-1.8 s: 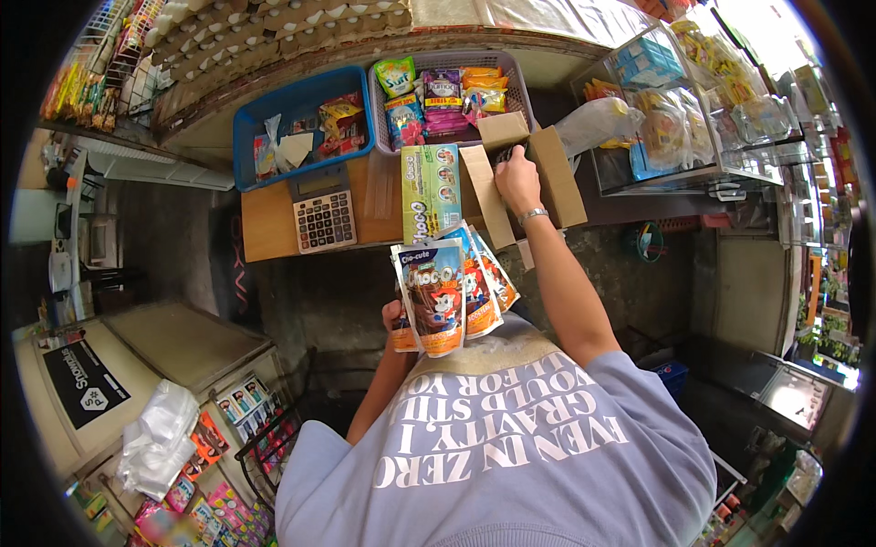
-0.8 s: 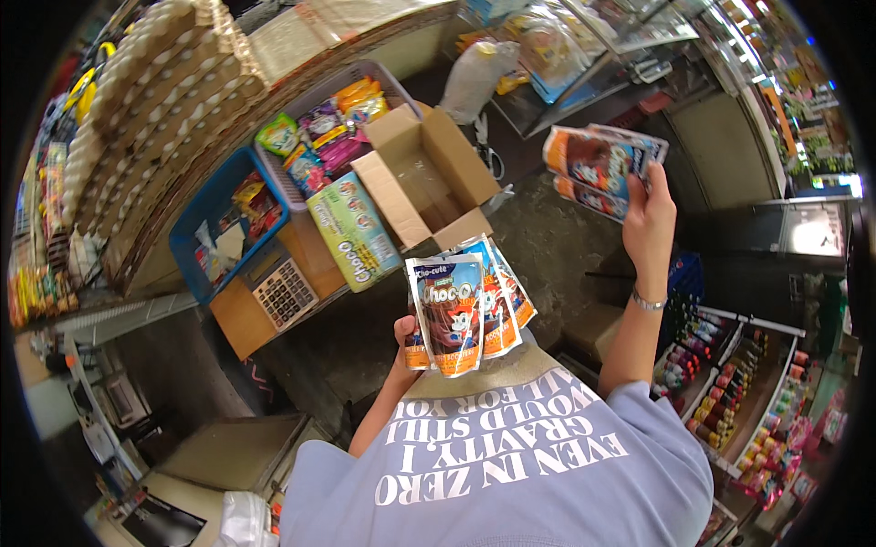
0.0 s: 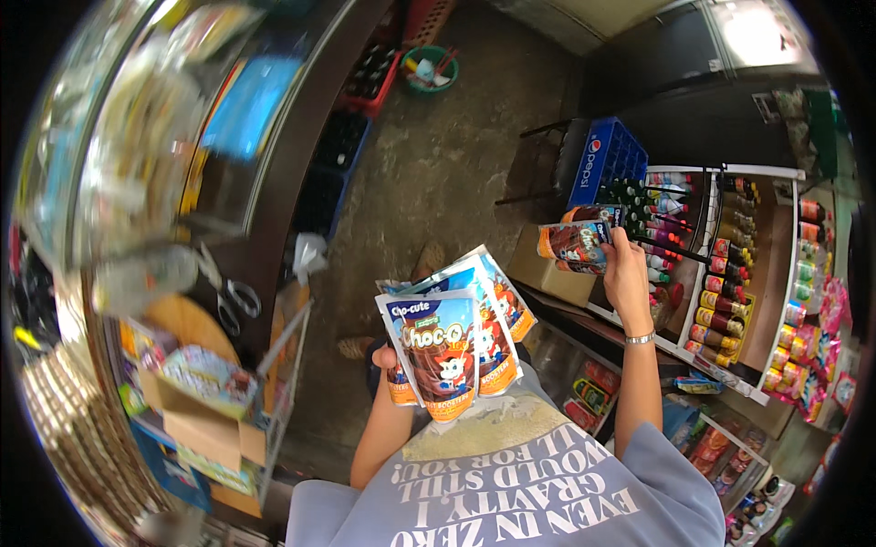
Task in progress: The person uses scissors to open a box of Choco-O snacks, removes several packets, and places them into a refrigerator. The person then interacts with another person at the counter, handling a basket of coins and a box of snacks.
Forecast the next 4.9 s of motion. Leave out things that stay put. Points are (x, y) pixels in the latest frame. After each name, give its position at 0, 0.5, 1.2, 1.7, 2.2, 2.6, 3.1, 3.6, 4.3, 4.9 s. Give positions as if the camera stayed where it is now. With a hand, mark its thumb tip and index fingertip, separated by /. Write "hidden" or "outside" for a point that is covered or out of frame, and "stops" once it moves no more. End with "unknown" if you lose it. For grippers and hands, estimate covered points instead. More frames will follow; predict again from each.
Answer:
fanned bunch of Choc-O pouches: (449, 339) (450, 160) (484, 34) (475, 4) outside outside outside outside outside outside
pair of Choc-O pouches: (580, 239) (577, 128) (586, 4) outside outside outside outside outside (567, 2) (567, 7)
grey lower refrigerator door: (637, 68) (637, 68) (637, 68) (637, 68) (627, 54) (629, 39) (585, 38) (561, 19) (573, 24) (573, 24)
left hand: (377, 362)/(432, 291) (406, 163)/(447, 144) (458, 24)/(480, 29) outside/(474, 2) outside outside outside outside outside outside
right hand: (610, 246)/(610, 240) (602, 135)/(602, 129) (600, 3)/(604, 3) outside outside outside outside outside outside/(568, 3) outside/(573, 5)

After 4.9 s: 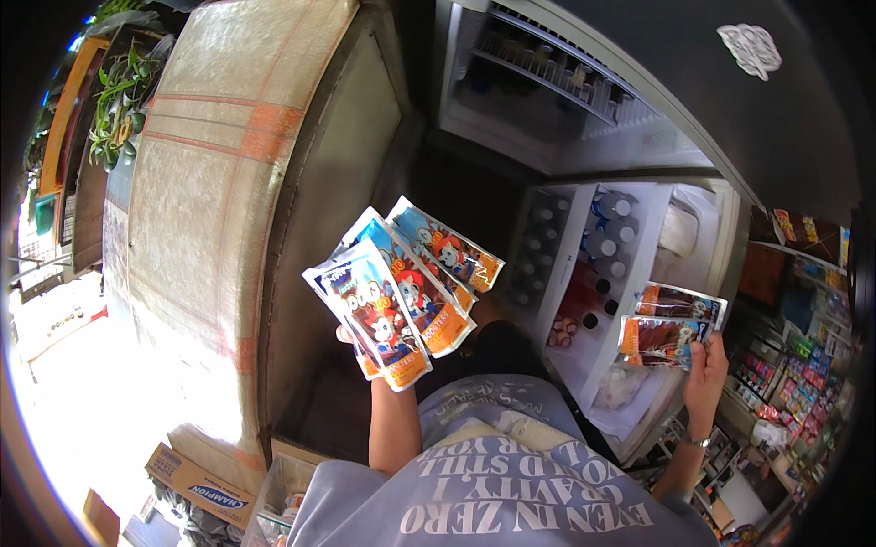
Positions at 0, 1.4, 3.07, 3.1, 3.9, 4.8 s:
fanned bunch of Choc-O pouches: (400, 291) (386, 251) (392, 229) (393, 231) (398, 222) (385, 225)
pair of Choc-O pouches: (671, 328) (510, 113) (466, 105) (471, 99) hidden hidden
Choc-O drink pouch: hidden hidden hidden hidden (420, 193) (440, 86)
left hand: (343, 330)/(371, 270) (340, 280)/(355, 238) (365, 251)/(376, 218) (365, 250)/(376, 218) (358, 255)/(376, 213) (370, 238)/(382, 194)
right hand: (695, 339)/(694, 339) (525, 104)/(527, 97) (485, 90)/(490, 87) (494, 84)/(499, 81) (423, 133)/(427, 129) (457, 69)/(460, 68)

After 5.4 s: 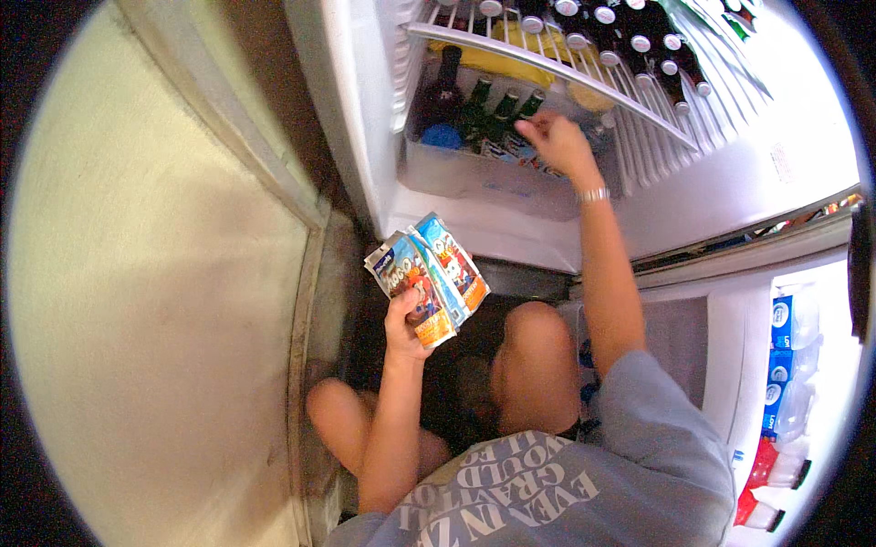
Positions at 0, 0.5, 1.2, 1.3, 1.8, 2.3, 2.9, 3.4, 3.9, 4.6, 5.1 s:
fanned bunch of Choc-O pouches: (426, 278) (434, 278) (426, 273) (434, 274) (491, 243) (491, 125) hidden hidden hidden hidden hidden
Choc-O drink pouch: (453, 260) (485, 243) (555, 156) hidden hidden hidden hidden hidden hidden hidden hidden
grey lower refrigerator door: (739, 390) (739, 390) (739, 390) (739, 390) (739, 390) (739, 390) (739, 390) (739, 390) (739, 390) (728, 378) (837, 346)
left hand: (411, 291)/(432, 256) (417, 284)/(445, 252) (439, 272)/(432, 255) (455, 278)/(444, 261) (493, 280)/(438, 227) (466, 272)/(463, 263) (493, 264)/(485, 256) (684, 365)/(698, 352) (668, 349)/(689, 353) (659, 336)/(672, 327) (467, 304)/(456, 291)
right hand: (513, 131)/(527, 131) (491, 207)/(489, 200) (560, 156)/(566, 155) (549, 146)/(558, 147) (506, 222)/(507, 209) (496, 111)/(502, 97) (542, 139)/(548, 134) (713, 278)/(720, 279) (660, 249)/(673, 249) (535, 455)/(523, 457) unknown

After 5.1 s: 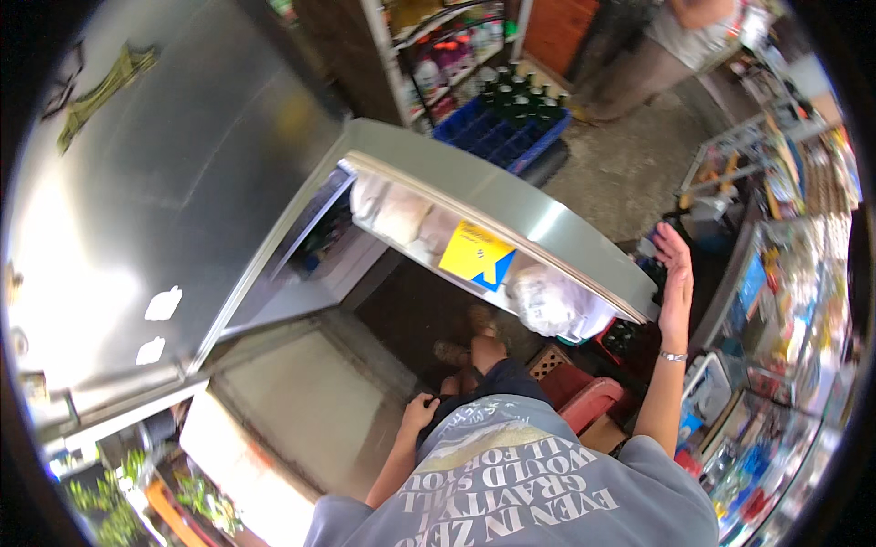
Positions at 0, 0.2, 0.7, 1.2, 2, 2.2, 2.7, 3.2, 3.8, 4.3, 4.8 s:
grey lower refrigerator door: (493, 239) (487, 243) (451, 284) (383, 316) (330, 275) (330, 275) (330, 275) (330, 275) hidden hidden hidden
left hand: (437, 399)/(430, 397) (424, 413)/(423, 415) (445, 393)/(443, 392) (431, 404)/(431, 404) (438, 375)/(441, 378) (447, 357)/(448, 363) (494, 239)/(492, 244) (531, 200)/(529, 207) (591, 129)/(588, 140) (543, 11)/(569, 12) (562, 7)/(589, 11)
right hand: (685, 262)/(663, 229) (618, 246)/(601, 244) (556, 340)/(559, 341) (430, 434)/(441, 416) (526, 334)/(532, 321) (576, 296)/(581, 289) (619, 274)/(620, 278) (621, 281)/(619, 285) (656, 182)/(654, 188) (655, 137)/(653, 129) (619, 33)/(608, 7)

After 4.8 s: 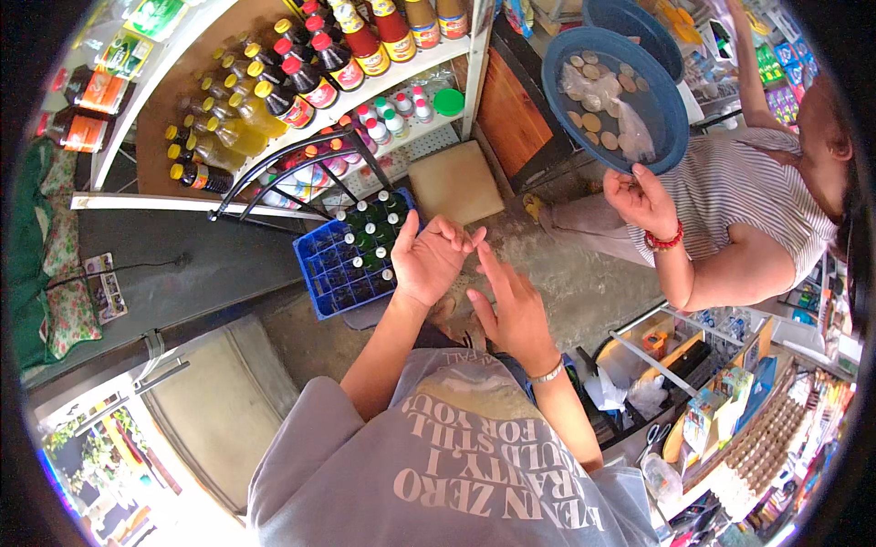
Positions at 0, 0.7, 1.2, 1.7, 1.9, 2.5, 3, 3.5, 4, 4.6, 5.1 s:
left hand: (408, 209)/(445, 238) (483, 245)/(495, 287) (497, 266)/(503, 308) (400, 215)/(425, 259) (411, 237)/(436, 278) (487, 291)/(481, 330) (511, 293)/(502, 333) (491, 257)/(510, 272) (429, 206)/(436, 230) (474, 243)/(478, 261) (482, 272)/(480, 287)
right hand: (473, 295)/(485, 243) (486, 319)/(505, 283) (493, 324)/(504, 308) (473, 321)/(524, 262) (447, 304)/(466, 249) (478, 336)/(488, 334) (474, 336)/(485, 338) (515, 318)/(546, 296) (513, 344)/(543, 284) (532, 373)/(543, 336) (544, 376)/(549, 362)

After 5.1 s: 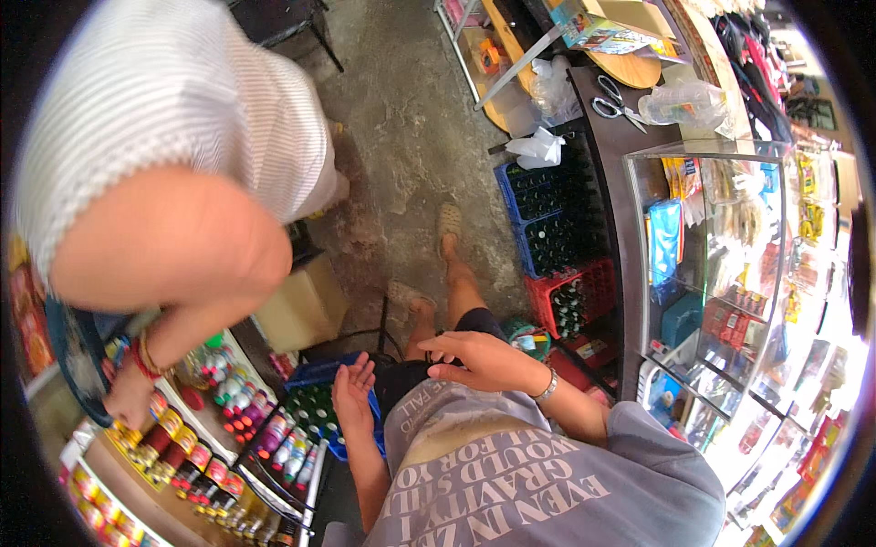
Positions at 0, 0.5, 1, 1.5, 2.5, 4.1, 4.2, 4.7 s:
open Choc-O cardboard box: (616, 23) (616, 23) (616, 23) (606, 19) outside outside outside outside
clear plastic pack of straws: hidden (600, 28) (600, 28) (590, 34) outside (615, 20) (587, 29) (641, 24)
left hand: (340, 367)/(356, 367) (422, 220)/(429, 232) (538, 84)/(498, 35) (546, 61)/(539, 27) outside outside outside outside
right hand: (432, 375)/(424, 348) (529, 209)/(523, 197) (586, 127)/(584, 121) (603, 101)/(604, 106) outside (613, 19)/(617, 27) (582, 35)/(604, 41) (608, 17)/(664, 30)

